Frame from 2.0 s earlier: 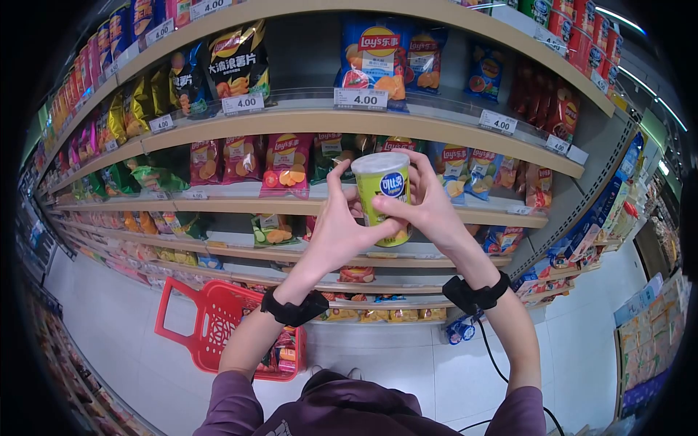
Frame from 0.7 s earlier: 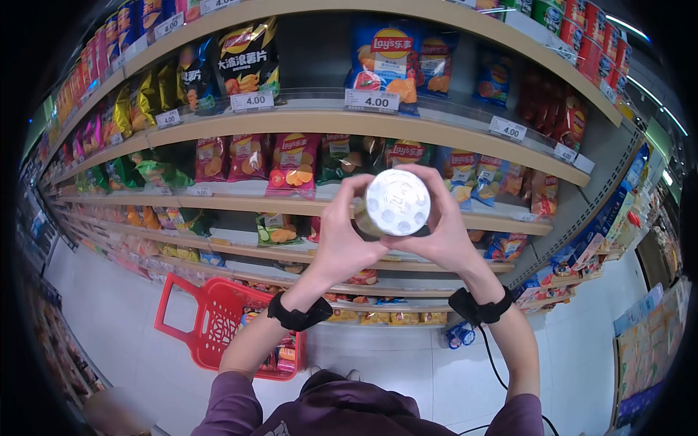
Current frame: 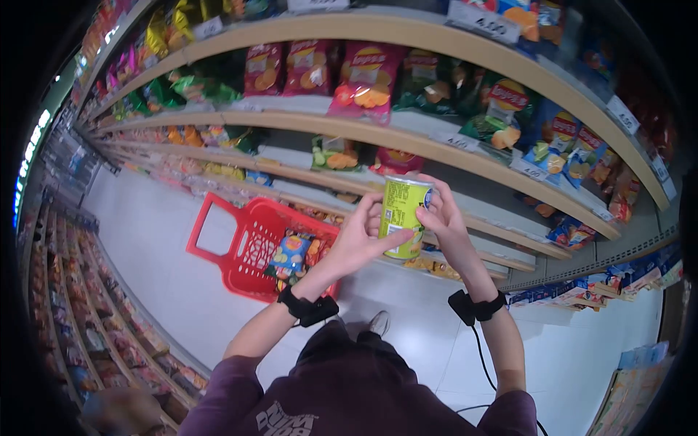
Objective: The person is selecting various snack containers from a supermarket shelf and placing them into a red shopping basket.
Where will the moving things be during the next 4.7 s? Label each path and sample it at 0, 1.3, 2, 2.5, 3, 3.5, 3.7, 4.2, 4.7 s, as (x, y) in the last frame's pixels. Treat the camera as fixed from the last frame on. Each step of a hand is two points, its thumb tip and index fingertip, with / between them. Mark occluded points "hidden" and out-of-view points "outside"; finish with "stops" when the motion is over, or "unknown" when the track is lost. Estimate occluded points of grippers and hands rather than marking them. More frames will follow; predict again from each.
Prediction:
lime-green chip can: (404, 217) (266, 272) (277, 290) (300, 301) (298, 293) (311, 291) (314, 293) hidden hidden
left hand: (405, 236)/(395, 199) (257, 248)/(266, 252) (275, 283)/(273, 281) (294, 311)/(297, 289) (293, 300)/(301, 284) (306, 291)/(311, 281) (309, 290)/(314, 282) (313, 296)/(316, 285) (313, 294)/(318, 280)
right hand: (415, 212)/(419, 179) (262, 271)/(275, 261) (282, 304)/(285, 281) (307, 312)/(308, 292) (304, 304)/(305, 289) (314, 298)/(321, 285) (319, 300)/(325, 287) (320, 298)/(326, 288) (324, 290)/(326, 281)

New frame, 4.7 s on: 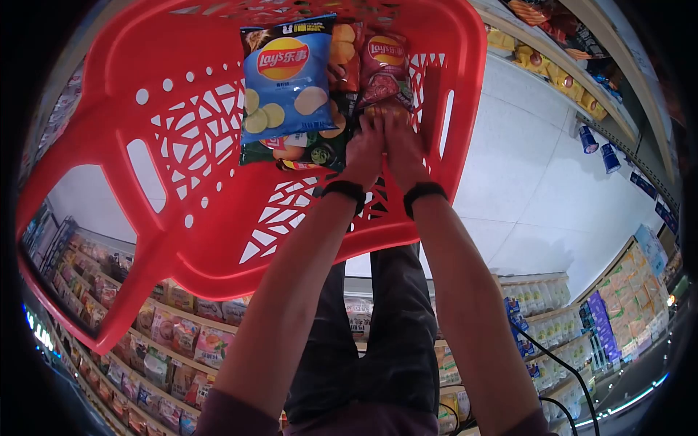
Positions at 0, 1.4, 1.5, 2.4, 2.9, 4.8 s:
left hand: (372, 158)/(375, 123) (371, 148)/(375, 119) (371, 147)/(375, 118) (358, 195)/(360, 175) (318, 230)/(314, 224) unknown
right hand: (391, 140)/(392, 120) (390, 144)/(394, 120) (391, 143)/(394, 120) (374, 176)/(386, 154) (444, 189)/(446, 176) unknown

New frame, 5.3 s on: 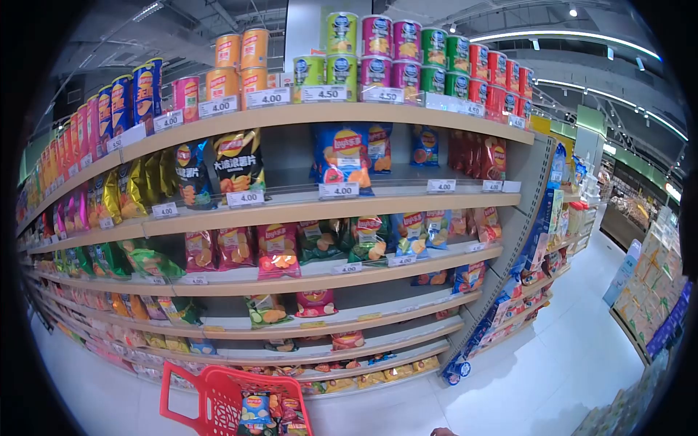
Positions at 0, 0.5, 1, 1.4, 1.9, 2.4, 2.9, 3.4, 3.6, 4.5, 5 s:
magenta chip can: (407, 40) (407, 40) (407, 40) (407, 40) (407, 40) (407, 39) (406, 39) (413, 33) (420, 28) (373, 244) (373, 296)
left hand: (310, 434)/(304, 434) (382, 397)/(378, 393) (420, 203)/(418, 191) (413, 57)/(404, 54) (417, 44)/(397, 28) (421, 53)/(398, 47) (418, 55)/(397, 46) (418, 46)/(399, 38) (431, 41)/(401, 31) (378, 258)/(364, 236) (377, 306)/(368, 290)
right hand: outside (443, 424)/(445, 420) (443, 206)/(446, 198) (431, 51)/(438, 44) (420, 19)/(429, 9) (405, 20)/(414, 17) (398, 24)/(411, 19) (411, 13)/(424, 12) (420, 2)/(428, 3) (373, 228)/(376, 201) (375, 290)/(381, 264)

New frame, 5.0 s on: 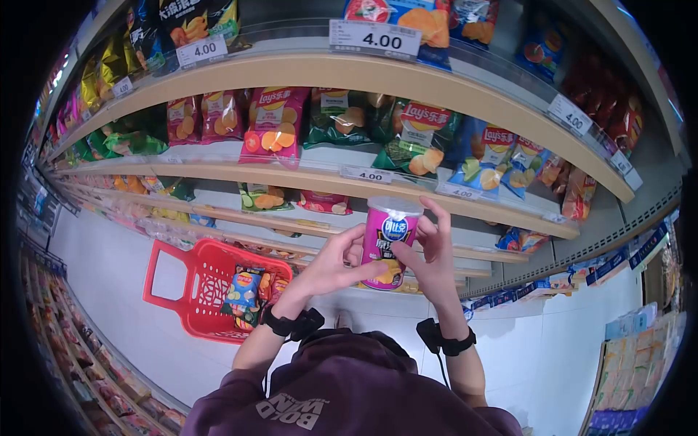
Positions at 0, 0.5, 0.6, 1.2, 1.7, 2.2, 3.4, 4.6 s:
magenta chip can: (388, 244) (415, 296) (419, 311) (430, 317) (431, 312) (435, 308) (447, 319) (444, 321)
left hand: (384, 271)/(385, 232) (412, 314)/(420, 266) (413, 321)/(426, 275) (433, 348)/(426, 296) (436, 337)/(427, 296) (442, 334)/(424, 295) (452, 351)/(439, 295) (435, 355)/(425, 309)
right hand: (392, 246)/(423, 199) (419, 326)/(460, 261) (422, 335)/(462, 276) (431, 339)/(473, 272) (437, 320)/(463, 273) (444, 323)/(474, 277) (455, 337)/(479, 275) (442, 357)/(483, 298)

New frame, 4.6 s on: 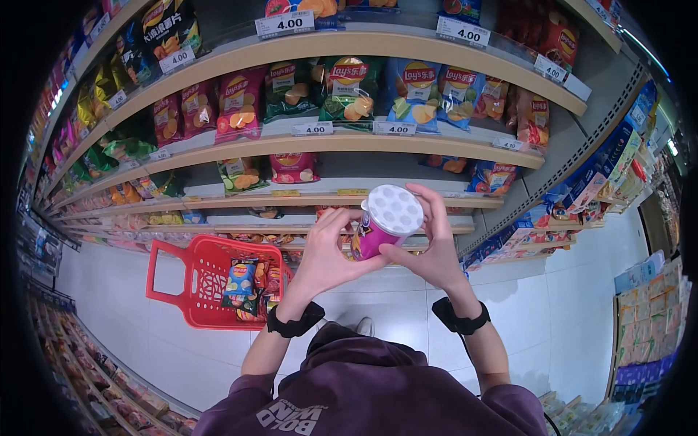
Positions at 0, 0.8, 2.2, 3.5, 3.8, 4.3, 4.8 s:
magenta chip can: (384, 225) (378, 241) (339, 218) (338, 213) (338, 219) (330, 207) (347, 219)
left hand: (383, 261)/(364, 215) (380, 272)/(369, 224) (304, 214)/(348, 208) (302, 211)/(334, 197) (304, 215)/(333, 198) (326, 206)/(305, 188) (355, 234)/(326, 194)
right hand: (381, 251)/(408, 188) (378, 252)/(400, 194) (345, 189)/(321, 180) (341, 242)/(327, 190) (344, 245)/(326, 198) (347, 230)/(350, 186) (346, 258)/(342, 212)

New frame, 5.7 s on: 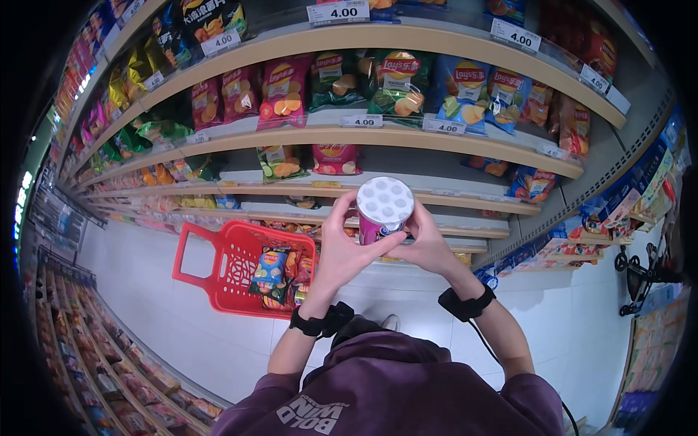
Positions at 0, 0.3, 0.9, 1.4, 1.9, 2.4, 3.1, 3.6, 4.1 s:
magenta chip can: (383, 216) (383, 216) (323, 233) (258, 245) (211, 251) (220, 257) (234, 260) (271, 276) (293, 285)
left hand: (398, 239)/(371, 195) (394, 241)/(369, 193) (317, 239)/(304, 215) (253, 254)/(252, 242) (194, 264)/(201, 255) (213, 256)/(213, 246) (231, 256)/(230, 251) (270, 270)/(272, 270) (285, 284)/(288, 274)
right hand: (381, 253)/(387, 191) (378, 250)/(386, 191) (327, 245)/(321, 215) (256, 257)/(256, 228) (208, 255)/(218, 239) (219, 260)/(223, 244) (233, 264)/(239, 251) (274, 283)/(276, 272) (300, 291)/(300, 279)

